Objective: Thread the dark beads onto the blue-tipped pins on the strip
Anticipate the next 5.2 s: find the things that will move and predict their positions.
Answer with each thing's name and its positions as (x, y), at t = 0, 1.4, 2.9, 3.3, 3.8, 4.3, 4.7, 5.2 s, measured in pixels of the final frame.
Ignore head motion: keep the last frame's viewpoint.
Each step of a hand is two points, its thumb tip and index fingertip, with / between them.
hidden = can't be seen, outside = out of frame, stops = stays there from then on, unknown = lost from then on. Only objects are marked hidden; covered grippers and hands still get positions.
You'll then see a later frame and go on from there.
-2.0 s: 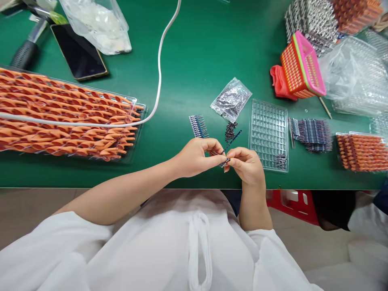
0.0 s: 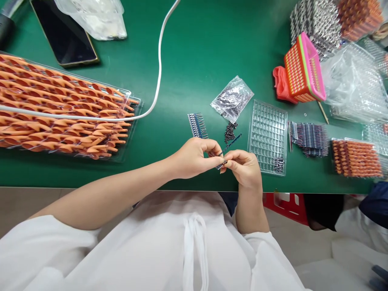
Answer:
blue strip of pins: (222, 158) (222, 155) (226, 151) (225, 153) (223, 140) (222, 139) (224, 143) (223, 137)
blue-tipped pin with bead: hidden hidden hidden (228, 156) (232, 149) (232, 146) (288, 165) (283, 163)
left hand: (222, 160)/(218, 163) (224, 157)/(220, 159) (226, 154)/(222, 154) (225, 156)/(222, 156) (226, 146)/(219, 145) (225, 146)/(219, 145) (227, 150)/(219, 148) (225, 145)/(218, 144)
right hand: (226, 163)/(225, 160) (226, 159)/(224, 157) (232, 153)/(229, 153) (232, 155)/(229, 155) (240, 150)/(236, 151) (243, 152)/(239, 152) (297, 166)/(292, 163) (287, 165)/(285, 157)

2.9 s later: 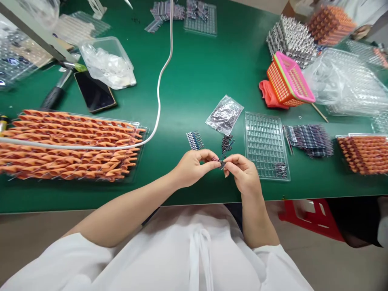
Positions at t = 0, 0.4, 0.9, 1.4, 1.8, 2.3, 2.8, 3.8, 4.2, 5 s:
blue strip of pins: (221, 162) (220, 164) (216, 152) (216, 151) (218, 154) (216, 149) (210, 143) (221, 161) stops
blue-tipped pin with bead: hidden (223, 166) (226, 159) (225, 156) (289, 169) (281, 167) hidden hidden hidden hidden
left hand: (221, 164)/(218, 165) (220, 166)/(219, 167) (219, 157)/(214, 157) (219, 158)/(214, 157) (221, 161)/(215, 160) (218, 156)/(213, 157) (214, 149)/(208, 150) (222, 167)/(216, 166) stops
right hand: (226, 163)/(224, 163) (226, 165)/(225, 165) (233, 159)/(230, 160) (236, 161)/(233, 162) (297, 169)/(292, 166) (285, 168)/(283, 161) (229, 159)/(226, 159) (231, 161)/(228, 161) (231, 161)/(230, 158) (229, 160)/(229, 158)

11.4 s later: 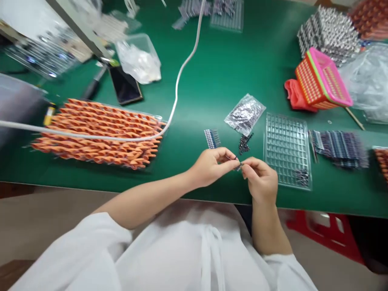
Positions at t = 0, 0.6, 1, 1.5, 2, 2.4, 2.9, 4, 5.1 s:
blue strip of pins: (239, 160) (238, 162) (238, 162) (238, 160) (237, 163) (237, 163) (237, 162) (238, 168) (238, 168)
left hand: (241, 165)/(235, 164) (242, 164)/(236, 165) (241, 164)/(236, 164) (241, 165)/(235, 164) (241, 167)/(236, 167) (240, 167)/(236, 166) (241, 166)/(235, 166) (241, 172)/(236, 172) (240, 173)/(235, 174)
right hand: (244, 165)/(241, 166) (244, 167)/(243, 166) (245, 167)/(244, 165) (244, 166)/(243, 166) (244, 169)/(243, 168) (243, 168)/(242, 168) (243, 167)/(242, 168) (242, 173)/(243, 171) (241, 175)/(240, 173)

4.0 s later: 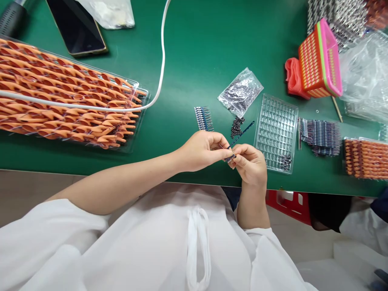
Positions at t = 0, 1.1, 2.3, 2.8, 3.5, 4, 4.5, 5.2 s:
blue strip of pins: (231, 150) (230, 151) hidden hidden (232, 141) (235, 140) (233, 145) (232, 142)
blue-tipped pin with bead: hidden hidden hidden hidden hidden hidden (234, 149) (289, 160)

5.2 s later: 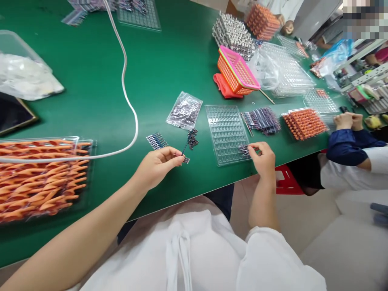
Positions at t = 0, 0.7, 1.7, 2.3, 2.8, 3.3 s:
blue strip of pins: (184, 154) (174, 143) (183, 154) (183, 154) stops
left hand: (186, 158)/(182, 158) (178, 149)/(175, 150) (182, 160)/(179, 160) (183, 159)/(180, 160) stops
right hand: (252, 148)/(249, 147) (194, 150)/(193, 150) (194, 153)/(191, 151) stops

